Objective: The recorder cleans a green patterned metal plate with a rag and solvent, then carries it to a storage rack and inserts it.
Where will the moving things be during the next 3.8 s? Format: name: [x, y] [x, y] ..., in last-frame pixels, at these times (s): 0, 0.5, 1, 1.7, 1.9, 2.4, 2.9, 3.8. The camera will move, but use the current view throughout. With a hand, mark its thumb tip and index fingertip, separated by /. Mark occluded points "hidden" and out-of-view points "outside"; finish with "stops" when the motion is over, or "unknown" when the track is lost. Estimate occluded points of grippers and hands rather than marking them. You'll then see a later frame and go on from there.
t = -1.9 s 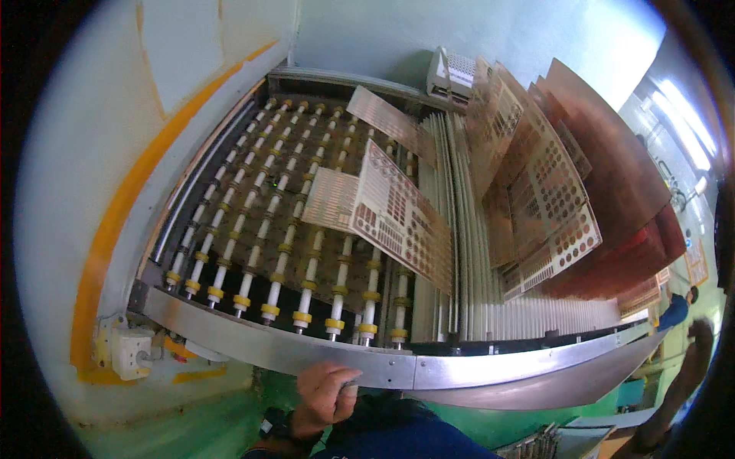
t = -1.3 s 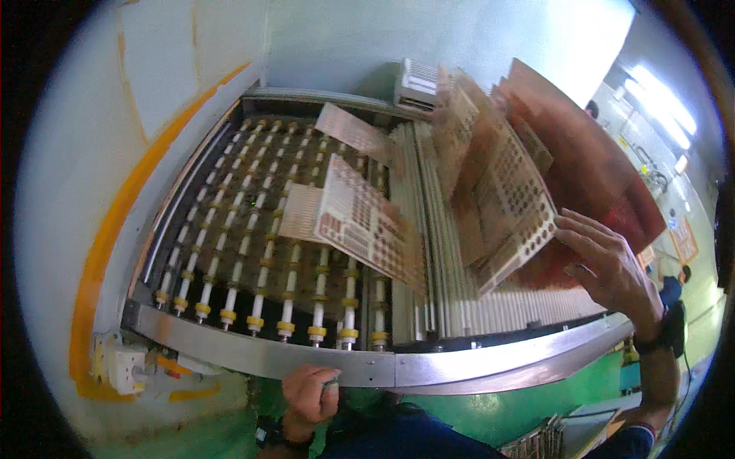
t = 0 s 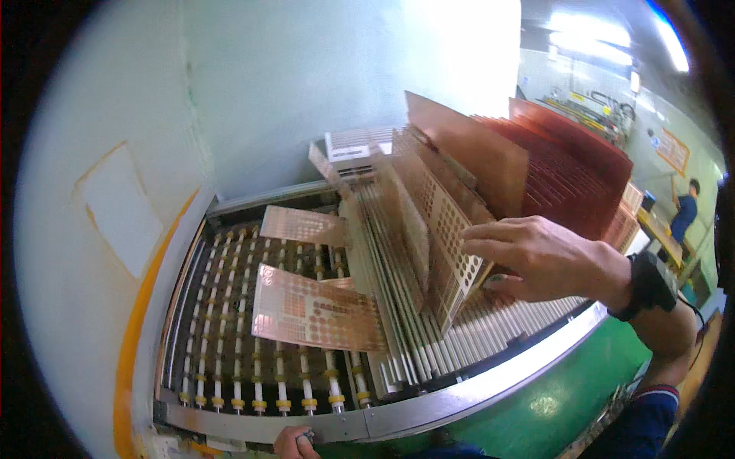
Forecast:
patterned copper circuit board panels: [442, 235] [412, 228] [449, 229] [461, 237] [433, 242] [463, 237] [456, 239] [421, 239]
right hand: [498, 282]/[470, 247] [441, 302]/[425, 256] [488, 255]/[481, 216] [517, 251]/[524, 251] [493, 244]/[472, 238] [525, 235]/[522, 236] [526, 249]/[531, 248] [483, 259]/[488, 255]

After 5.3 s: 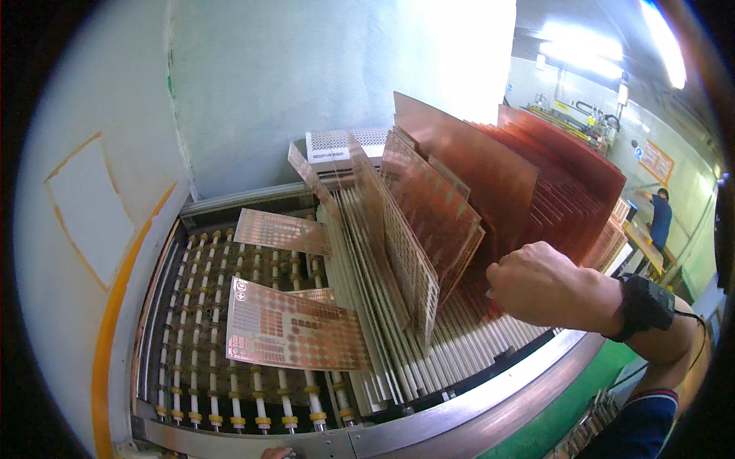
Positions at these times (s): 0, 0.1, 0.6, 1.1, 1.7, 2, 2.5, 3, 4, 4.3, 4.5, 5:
left hand: [283, 458]/[283, 448] outside/[284, 452] outside/[293, 451] outside/[293, 455] outside [433, 445]/[425, 440] [552, 450]/[548, 451] [569, 401]/[566, 402] [563, 370]/[557, 371] [586, 331]/[581, 333] [575, 342]/[570, 343] [588, 340]/[582, 342]
right hand: [507, 296]/[516, 296] [511, 295]/[520, 295] [543, 295]/[543, 279] [632, 358]/[633, 346] [566, 412]/[568, 404] [570, 414]/[571, 407] [591, 439]/[591, 437] [611, 438]/[610, 441] [645, 367]/[644, 367] [648, 325]/[648, 325] [642, 314]/[641, 312] [635, 277]/[633, 275]

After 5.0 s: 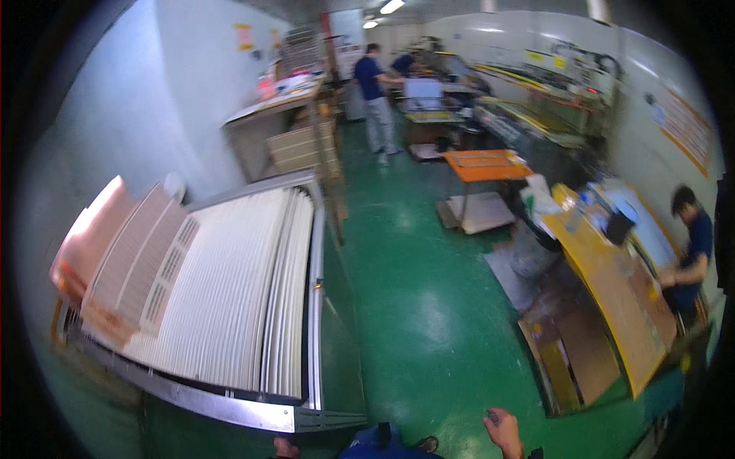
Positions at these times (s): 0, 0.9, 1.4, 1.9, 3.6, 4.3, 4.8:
left hand: [300, 444]/[297, 440] [380, 343]/[379, 340] [395, 304]/[394, 304] [392, 270]/[390, 274] [375, 169]/[376, 170] [405, 165]/[406, 167] [421, 165]/[422, 166]
right hand: [483, 422]/[490, 413] [500, 298]/[503, 296] [474, 220]/[475, 223] [476, 210]/[477, 213] [436, 144]/[438, 146] [441, 135]/[442, 136] [436, 122]/[436, 123]

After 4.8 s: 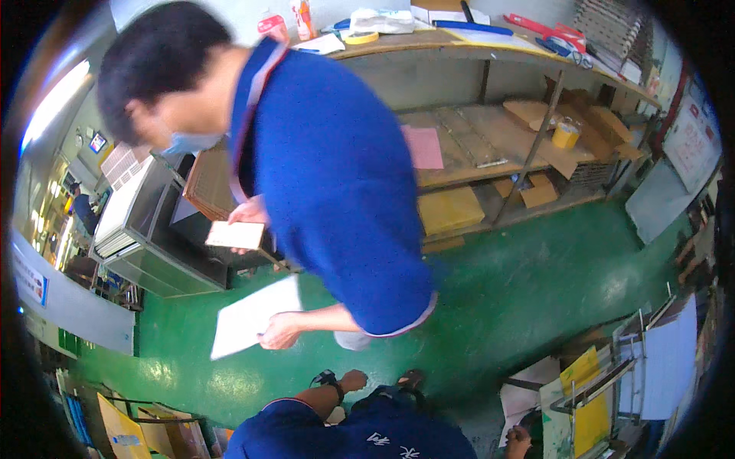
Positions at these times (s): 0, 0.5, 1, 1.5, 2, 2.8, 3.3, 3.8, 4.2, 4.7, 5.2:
left hand: [361, 384]/[359, 386] [362, 379]/[362, 374] [384, 410]/[383, 405] [378, 396]/[375, 392] [337, 353]/[338, 350] [326, 254]/[316, 244] [329, 229]/[326, 212] [298, 308]/[299, 318] [291, 294]/[294, 303] [297, 293]/[297, 292] [319, 333]/[320, 338]
right hand: [512, 430]/[513, 429] [560, 425]/[565, 422] [572, 437]/[574, 441] [558, 435]/[562, 435] [522, 369]/[527, 364] [377, 203]/[381, 188] [378, 216]/[379, 198] [379, 210]/[389, 200] [386, 208]/[393, 206] [394, 224]/[398, 214] [376, 215]/[376, 211]

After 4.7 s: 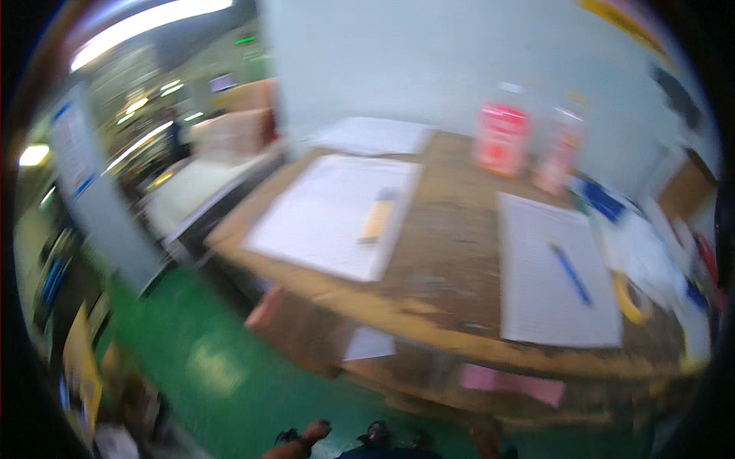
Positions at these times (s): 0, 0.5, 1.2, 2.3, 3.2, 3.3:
left hand: [332, 430]/[333, 424] outside outside [168, 392]/[172, 395] [85, 301]/[84, 303] [86, 301]/[84, 303]
right hand: [470, 431]/[481, 420] [461, 415]/[464, 407] [362, 409]/[363, 403] [186, 307]/[190, 305] [106, 269]/[108, 268] [105, 269]/[108, 268]

